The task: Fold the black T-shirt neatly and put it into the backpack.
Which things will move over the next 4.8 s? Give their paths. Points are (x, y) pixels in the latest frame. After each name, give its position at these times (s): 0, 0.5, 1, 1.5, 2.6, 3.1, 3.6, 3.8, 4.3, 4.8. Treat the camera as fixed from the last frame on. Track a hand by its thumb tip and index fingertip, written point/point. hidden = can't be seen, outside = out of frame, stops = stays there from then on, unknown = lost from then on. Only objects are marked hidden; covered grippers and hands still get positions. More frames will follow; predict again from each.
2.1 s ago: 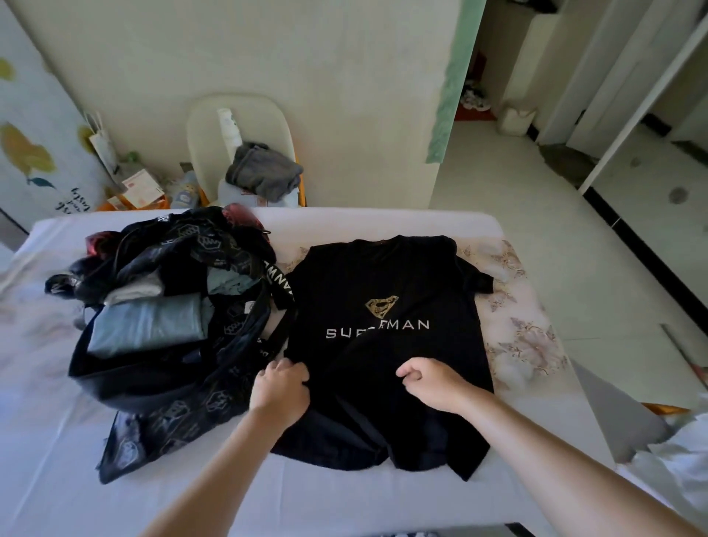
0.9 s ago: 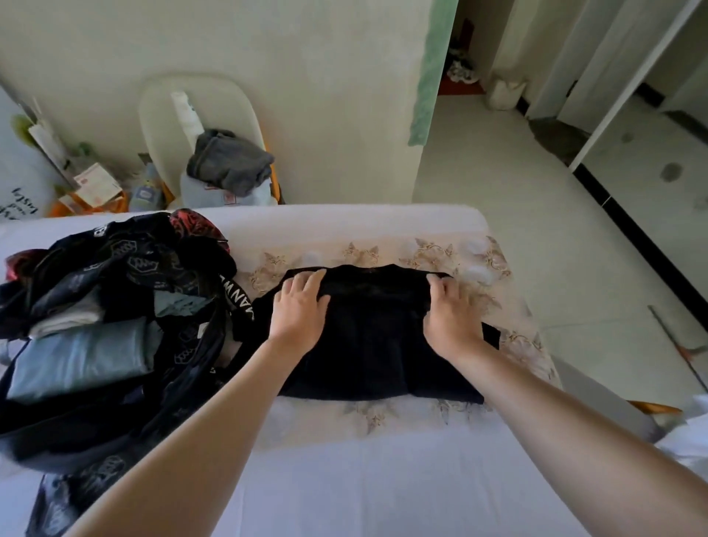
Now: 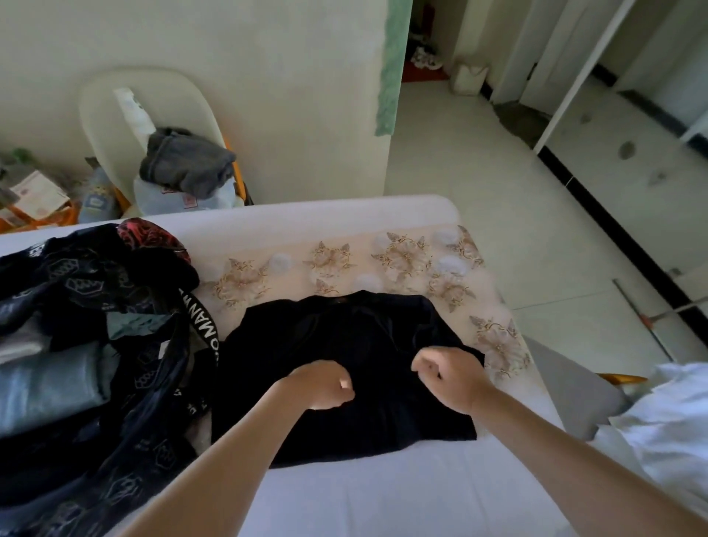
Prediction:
black Superman T-shirt: (348, 374) (361, 374) (372, 376) (373, 376) (365, 373) (361, 374) (366, 367) (366, 367) (388, 373) (394, 375)
left hand: (353, 392)/(347, 402) (420, 330)/(421, 323) (431, 308)/(470, 306) (431, 307)/(445, 307) (354, 322)/(350, 299) (337, 313)/(336, 309) (334, 315)/(347, 295) (351, 339)/(352, 314) (337, 402)/(335, 367) (299, 404)/(286, 372)
right hand: (420, 367)/(412, 372) (479, 333)/(476, 340) (473, 337)/(474, 342) (449, 326)/(464, 323) (413, 342)/(398, 324) (411, 337)/(405, 327) (432, 305)/(439, 284) (437, 318)/(437, 290) (434, 387)/(433, 349) (368, 424)/(359, 392)

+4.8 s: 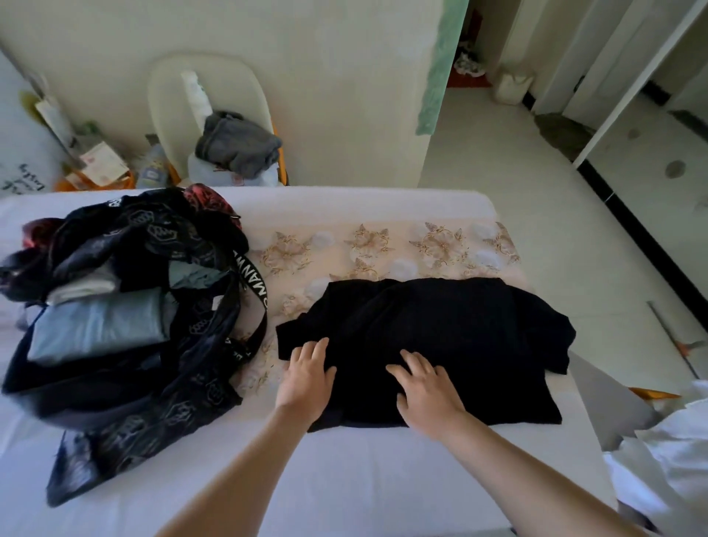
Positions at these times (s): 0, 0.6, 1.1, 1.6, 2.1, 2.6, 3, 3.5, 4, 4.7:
black Superman T-shirt: (426, 349) (422, 347) (429, 347) (422, 349) (417, 365) (409, 374) (411, 365) (410, 324) (443, 369) (419, 373)
left hand: (335, 365)/(324, 335) (313, 268)/(317, 267) (325, 318)/(323, 292) (309, 392)/(306, 405) (311, 425)/(326, 392) (356, 389)/(345, 381) (511, 356)/(516, 343) (539, 321)/(547, 318) (474, 297)/(503, 308) (456, 331)/(459, 296)
right hand: (398, 392)/(390, 362) (373, 286)/(371, 280) (374, 319)/(375, 288) (380, 399)/(378, 365) (392, 428)/(396, 387) (457, 409)/(448, 388) (529, 386)/(524, 370) (546, 360)/(571, 343) (520, 354)/(536, 359) (494, 355)/(488, 333)

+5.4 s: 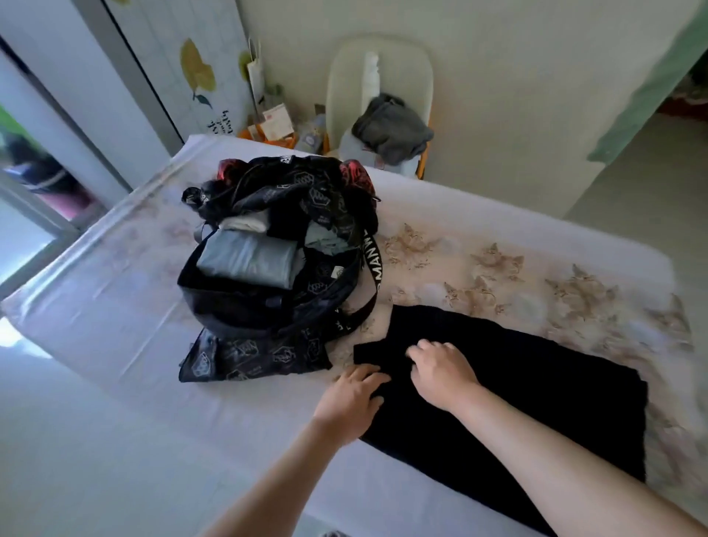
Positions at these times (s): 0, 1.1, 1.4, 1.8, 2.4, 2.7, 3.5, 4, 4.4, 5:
black Superman T-shirt: (509, 404) (475, 409) (469, 410) (470, 408) (463, 412) (483, 408) (476, 422) (539, 435) (535, 429) (523, 391)
left hand: (380, 394)/(389, 369) (381, 318)/(366, 312) (366, 329)/(358, 317) (354, 336)/(357, 338) (352, 357)/(340, 360) (397, 390)/(389, 381) (365, 408)/(357, 407) (517, 449)/(499, 447) (480, 401)/(486, 361) (484, 366)/(487, 331)
right hand: (414, 362)/(407, 351) (383, 315)/(380, 316) (370, 355)/(372, 330) (391, 316)/(376, 318) (374, 311)/(356, 312) (428, 330)/(409, 338) (405, 351)/(386, 347) (536, 374)/(500, 358) (499, 412)/(511, 373) (512, 405)/(531, 366)

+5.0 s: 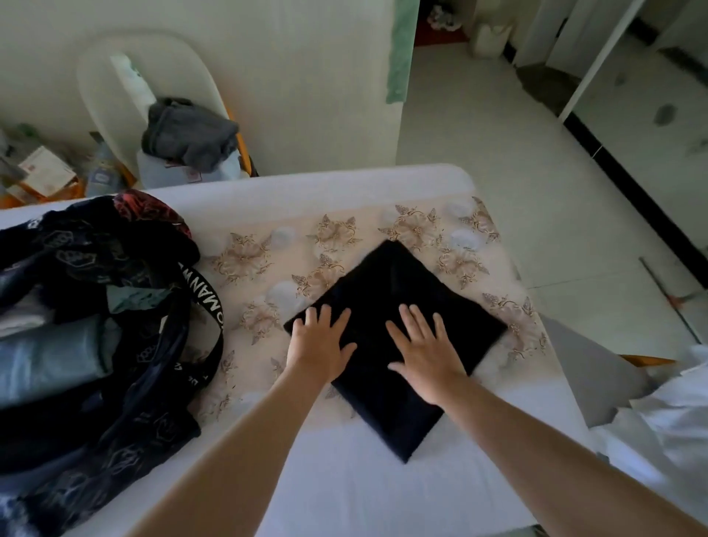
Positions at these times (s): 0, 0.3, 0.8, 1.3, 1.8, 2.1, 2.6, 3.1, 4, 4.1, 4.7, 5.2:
black Superman T-shirt: (393, 343) (383, 333) (387, 341) (389, 344) (391, 375) (386, 375) (374, 374) (361, 382) (372, 365) (373, 362) (367, 355) (366, 338)
left hand: (352, 340)/(343, 305) (354, 360)/(334, 366) (334, 281)/(348, 248) (335, 287)/(346, 278) (372, 393)/(372, 381) (375, 430)/(372, 366) (341, 358)/(352, 332) (345, 433)/(357, 404) (368, 398)/(375, 376) (374, 422)/(379, 377) (345, 378)/(345, 353) (363, 337)/(358, 311)
right hand: (389, 360)/(391, 317) (413, 355)/(397, 325) (412, 276)/(400, 270) (435, 281)/(419, 273) (437, 393)/(450, 391) (431, 380)/(399, 344) (405, 395)/(400, 361) (420, 444)/(372, 407) (403, 362)/(415, 350) (402, 364)/(412, 346) (395, 375)/(390, 345) (381, 328)/(372, 311)

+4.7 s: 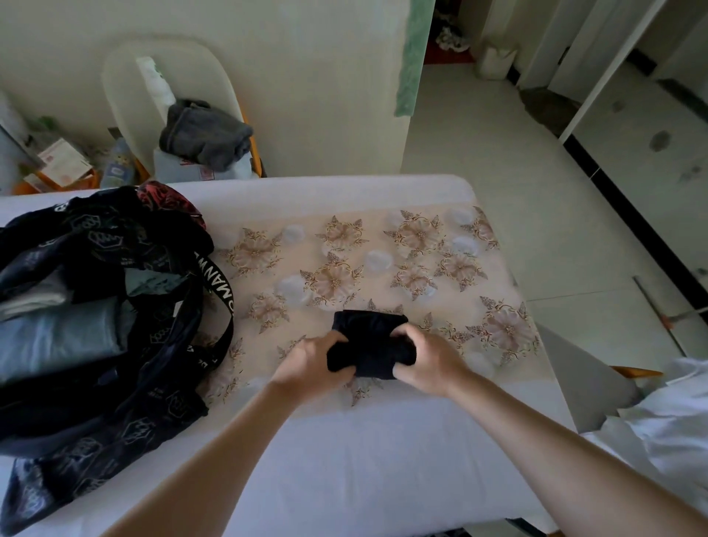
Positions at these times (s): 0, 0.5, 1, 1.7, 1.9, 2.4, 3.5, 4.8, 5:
black Superman T-shirt: (371, 345) (370, 331) (363, 327) (337, 394) (321, 430) (335, 445) (110, 307) (114, 324) (136, 316)
left hand: (349, 367)/(349, 343) (366, 329)/(362, 305) (357, 314)/(336, 289) (330, 400)/(330, 372) (309, 436)/(308, 393) (332, 488)/(324, 412) (60, 346)/(55, 313) (99, 356)/(101, 302) (133, 358)/(141, 306)
right hand: (396, 365)/(392, 338) (384, 321)/(376, 306) (376, 325)/(380, 296) (333, 403)/(348, 370) (317, 450)/(342, 407) (340, 475)/(337, 410) (101, 298)/(148, 305) (129, 357)/(121, 290) (164, 333)/(152, 312)

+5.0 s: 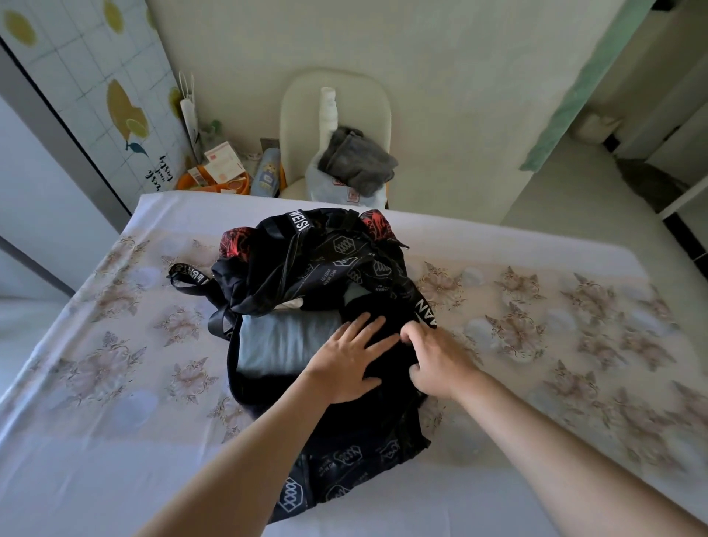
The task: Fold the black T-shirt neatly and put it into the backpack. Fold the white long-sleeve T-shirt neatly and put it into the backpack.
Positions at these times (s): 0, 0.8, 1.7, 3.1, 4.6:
black Superman T-shirt: (389, 338) (364, 334) (365, 333) hidden hidden
left hand: (380, 376)/(396, 329) (327, 374)/(336, 322) (349, 336)/(343, 304) outside outside
right hand: (419, 360)/(406, 337) (370, 357)/(360, 311) (366, 334)/(370, 303) outside outside

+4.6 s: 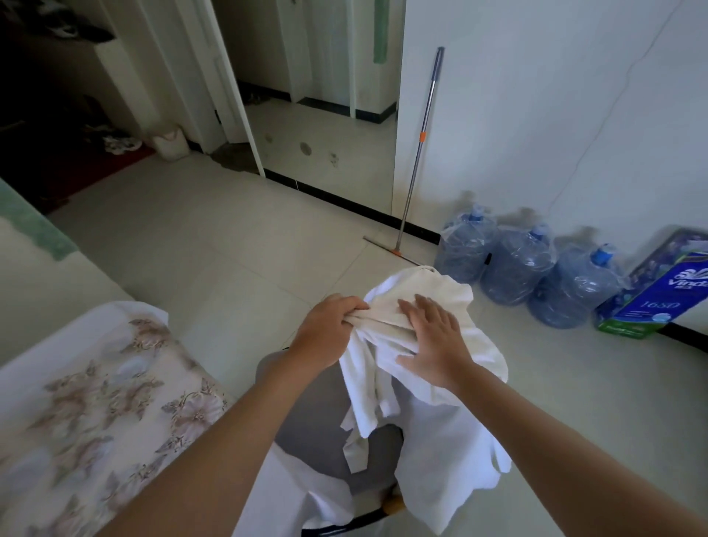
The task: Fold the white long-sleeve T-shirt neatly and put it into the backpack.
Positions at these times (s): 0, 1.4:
white long-sleeve T-shirt: (420, 371) outside
left hand: (342, 324)/(368, 309) outside
right hand: (399, 355)/(399, 309) outside

